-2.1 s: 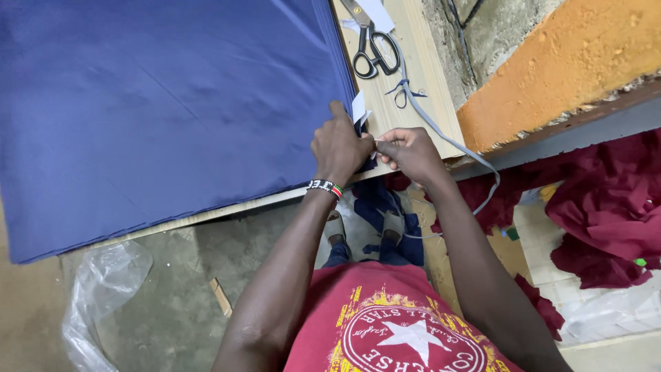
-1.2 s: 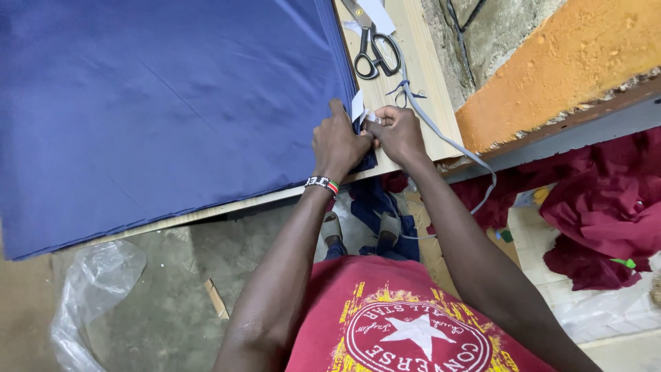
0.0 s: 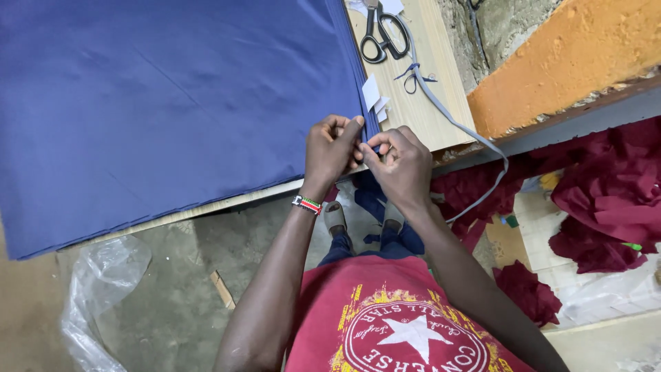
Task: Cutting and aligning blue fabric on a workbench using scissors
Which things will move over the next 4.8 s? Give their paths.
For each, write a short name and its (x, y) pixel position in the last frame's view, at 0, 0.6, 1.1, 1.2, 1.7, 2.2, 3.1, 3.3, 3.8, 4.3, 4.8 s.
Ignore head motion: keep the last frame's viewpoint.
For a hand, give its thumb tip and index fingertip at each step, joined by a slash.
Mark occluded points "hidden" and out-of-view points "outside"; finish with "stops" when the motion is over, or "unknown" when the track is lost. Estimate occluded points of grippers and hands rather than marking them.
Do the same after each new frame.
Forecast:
left hand: (358, 122)/(358, 132) (350, 134)/(357, 132) (357, 129)/(356, 132) (352, 129)/(352, 125) (357, 130)/(357, 132) (364, 131)/(361, 136) (353, 133)/(367, 132) (366, 136)/(364, 133) (358, 132)/(372, 127) (349, 131)/(363, 133) (346, 134)/(367, 130)

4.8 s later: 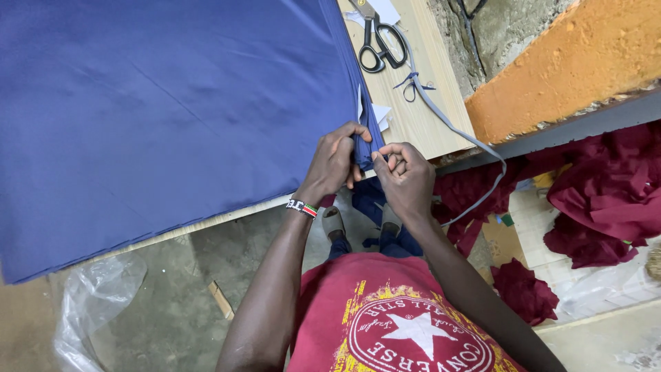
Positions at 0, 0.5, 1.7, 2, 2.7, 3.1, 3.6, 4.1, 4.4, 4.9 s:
left hand: (351, 146)/(372, 141) (349, 146)/(373, 140) (366, 144)/(378, 136) (362, 144)/(372, 141) (357, 136)/(372, 142) (349, 133)/(369, 143) (359, 124)/(370, 143) (354, 119)/(369, 143) (355, 122)/(369, 144) (349, 119)/(369, 143)

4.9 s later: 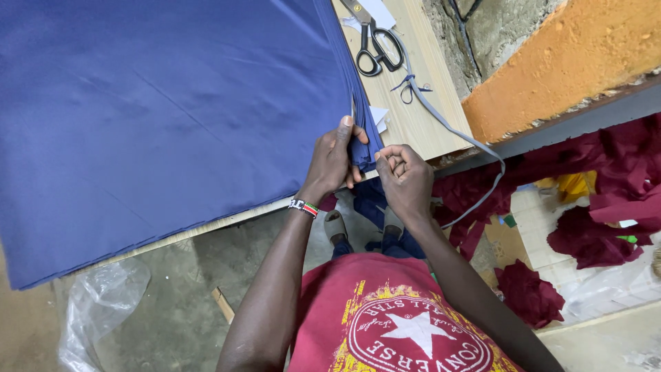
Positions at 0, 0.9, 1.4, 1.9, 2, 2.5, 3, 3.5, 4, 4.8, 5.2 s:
left hand: (348, 120)/(367, 144) (362, 139)/(370, 143) (357, 144)/(365, 130) (356, 140)/(366, 142) (357, 135)/(363, 142) (360, 145)/(369, 122) (361, 135)/(362, 143) (357, 138)/(367, 138) (363, 143)/(370, 123) (360, 143)/(371, 122) (364, 136)/(367, 141)
right hand: (381, 161)/(380, 159) (374, 159)/(373, 155) (376, 159)/(380, 156) (366, 159)/(370, 156) (374, 158)/(378, 156) (375, 159)/(378, 156) (379, 156)/(385, 150) (369, 155)/(369, 151) (378, 159)/(380, 156) stops

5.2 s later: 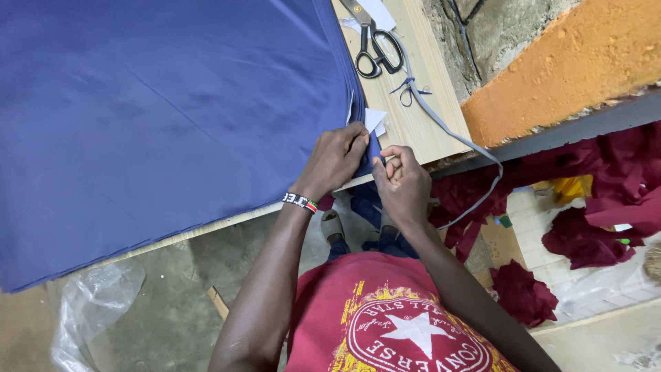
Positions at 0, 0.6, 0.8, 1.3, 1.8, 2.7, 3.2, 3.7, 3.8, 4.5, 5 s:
left hand: (363, 139)/(367, 144) (364, 148)/(376, 137) (363, 147)/(368, 148) (367, 154)/(369, 140) (371, 150)/(366, 149) (370, 151)/(369, 143) (370, 149)/(369, 150) (370, 154)/(377, 138) (369, 152)/(374, 146) (371, 156)/(372, 143) (374, 149)/(371, 151)

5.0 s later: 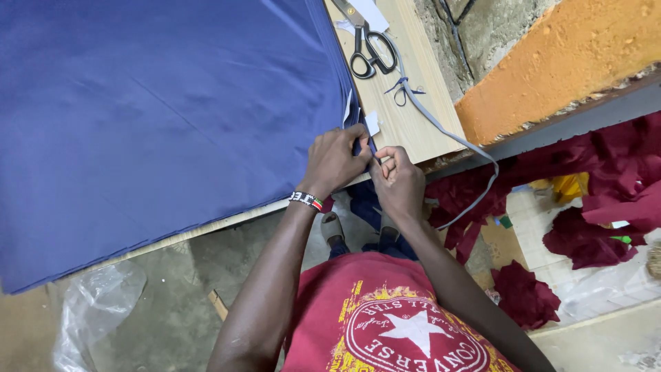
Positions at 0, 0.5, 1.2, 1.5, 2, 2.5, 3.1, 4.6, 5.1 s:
left hand: (367, 147)/(365, 149) (367, 146)/(366, 149) (368, 140)/(366, 144) (368, 148)/(367, 144) (365, 147)/(370, 137) (371, 150)/(368, 150) (366, 146)/(371, 144) (368, 148)/(371, 146) (370, 154)/(368, 150)

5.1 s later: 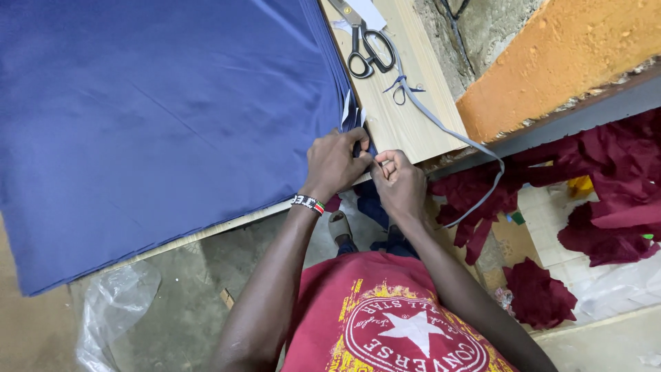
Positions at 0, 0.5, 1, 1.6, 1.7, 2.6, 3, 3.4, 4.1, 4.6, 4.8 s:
stack of blue fabric layers: (176, 121) (177, 121) (177, 122) (181, 119) (181, 119) (181, 118) (184, 111) stops
left hand: (367, 154)/(365, 151) (374, 142)/(366, 150) (366, 152)/(372, 141) (370, 154)/(365, 152) (369, 154)/(366, 151) (347, 140)/(372, 135) (357, 144)/(361, 154) stops
right hand: (374, 167)/(379, 162) (379, 165)/(381, 162) (373, 168)/(372, 164) (379, 166)/(382, 163) (379, 164)/(382, 163) (369, 160)/(365, 162) (369, 162)/(368, 161) (373, 169)/(379, 164) stops

